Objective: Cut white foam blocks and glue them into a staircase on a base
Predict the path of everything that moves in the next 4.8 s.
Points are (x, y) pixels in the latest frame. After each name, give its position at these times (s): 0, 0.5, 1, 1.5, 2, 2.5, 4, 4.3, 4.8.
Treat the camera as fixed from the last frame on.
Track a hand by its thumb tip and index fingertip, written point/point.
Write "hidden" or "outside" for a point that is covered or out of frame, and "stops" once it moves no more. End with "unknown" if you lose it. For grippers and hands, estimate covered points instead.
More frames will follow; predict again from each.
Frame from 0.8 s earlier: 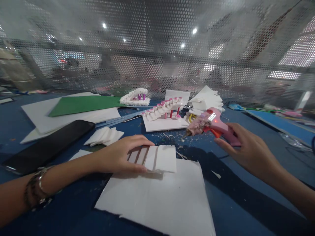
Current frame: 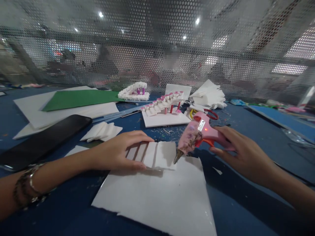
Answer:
left hand: (147, 167)/(153, 145) (148, 168)/(154, 146) (148, 167)/(153, 145) (147, 147)/(153, 137) (124, 166)/(141, 139) (126, 170)/(144, 137) (128, 173)/(146, 138) (128, 172)/(146, 138) (130, 170)/(146, 138)

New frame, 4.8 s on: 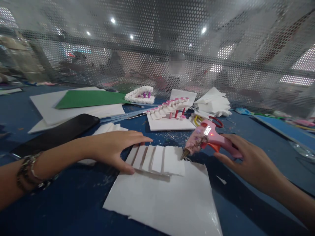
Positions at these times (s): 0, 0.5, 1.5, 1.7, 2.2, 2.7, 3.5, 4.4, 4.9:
pink hot glue gun: (208, 136) (208, 136) (209, 134) (209, 135) (208, 137) (209, 138) (211, 134) (216, 131) (212, 135)
white foam staircase on a flat base: (163, 185) (164, 183) (169, 176) (168, 174) (168, 174) (168, 174) (168, 174) (168, 176) (169, 177)
left hand: (135, 172)/(151, 141) (137, 171)/(151, 140) (143, 162)/(151, 138) (147, 127)/(153, 120) (157, 112)/(159, 116) (161, 114)/(167, 111) (161, 124)/(170, 111) (171, 170)/(169, 142) (170, 168)/(168, 142)
right hand: (213, 151)/(215, 141) (214, 151)/(216, 141) (215, 150)/(218, 141) (215, 150)/(218, 142) (215, 152)/(216, 140) (215, 151)/(218, 141) (218, 149)/(220, 137) (224, 148)/(224, 135) (222, 151)/(220, 139)

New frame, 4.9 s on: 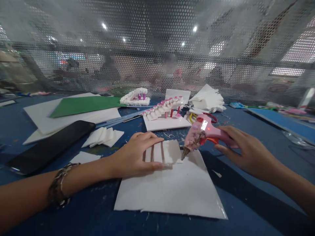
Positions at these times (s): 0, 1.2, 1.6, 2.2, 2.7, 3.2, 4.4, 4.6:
pink hot glue gun: (205, 131) (203, 128) (205, 127) (204, 127) (226, 123) (234, 135) (247, 143) (247, 143)
small white foam block: hidden hidden hidden hidden hidden (93, 136) (198, 182) (193, 158)
left hand: (166, 166)/(164, 141) (164, 168)/(166, 145) (164, 169)/(165, 145) (164, 169)/(165, 145) (138, 137)/(143, 125) (98, 142)/(106, 127) (190, 192)/(210, 143) (189, 181)/(201, 134)
right hand: (214, 145)/(213, 134) (211, 138)/(209, 133) (214, 137)/(211, 133) (213, 138)/(212, 134) (228, 130)/(240, 136) (239, 138)/(244, 145) (205, 177)/(204, 148) (205, 163)/(199, 136)

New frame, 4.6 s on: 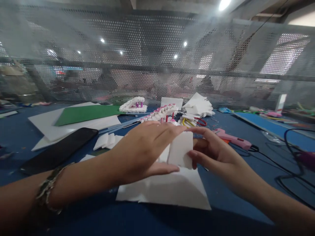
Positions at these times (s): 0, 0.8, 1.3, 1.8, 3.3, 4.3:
white foam staircase on a flat base: (163, 184) (163, 184) (163, 184) (160, 174) (160, 179) (160, 176)
small white foam block: (181, 149) (180, 140) (180, 140) (177, 150) (172, 153) (171, 151)
left hand: (179, 167)/(185, 131) (173, 137)/(170, 145) (173, 147)/(167, 144) (166, 170)/(164, 144) (164, 177)/(171, 139) (160, 134)/(154, 138)
right hand: (188, 151)/(185, 134) (185, 137)/(183, 124) (183, 157)/(176, 144) (178, 163)/(175, 155) (172, 174)/(166, 154) (180, 163)/(174, 139)

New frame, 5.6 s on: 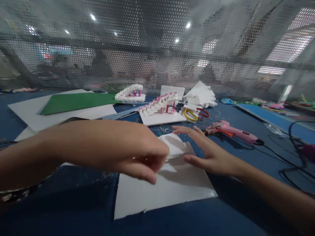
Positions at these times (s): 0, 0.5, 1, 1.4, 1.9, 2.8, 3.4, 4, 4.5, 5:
right hand: (180, 158)/(172, 135) (180, 158)/(173, 135) (180, 158)/(172, 137) (182, 159)/(172, 141) (182, 160)/(171, 141) (182, 158)/(172, 142) (180, 157)/(171, 145) (180, 158)/(171, 149) (180, 159)/(172, 149) (180, 161)/(173, 151)

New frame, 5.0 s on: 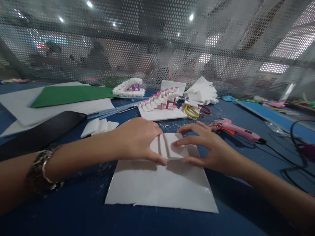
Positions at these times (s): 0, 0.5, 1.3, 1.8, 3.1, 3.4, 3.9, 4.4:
small white foam block: (177, 146) (177, 146) (177, 146) (177, 146) (177, 146) (176, 146) (159, 148) (160, 147)
left hand: (167, 164)/(158, 141) (166, 165)/(158, 141) (172, 125)/(171, 119) (157, 104)/(155, 114) (145, 164)/(153, 130) (137, 160)/(141, 132) (133, 159)/(139, 138) (136, 160)/(140, 139)
right hand: (181, 159)/(174, 149) (182, 160)/(175, 150) (180, 162)/(173, 147) (190, 148)/(181, 130) (241, 131)/(242, 140) (234, 133)/(232, 130) (148, 165)/(145, 138) (148, 163)/(145, 140)

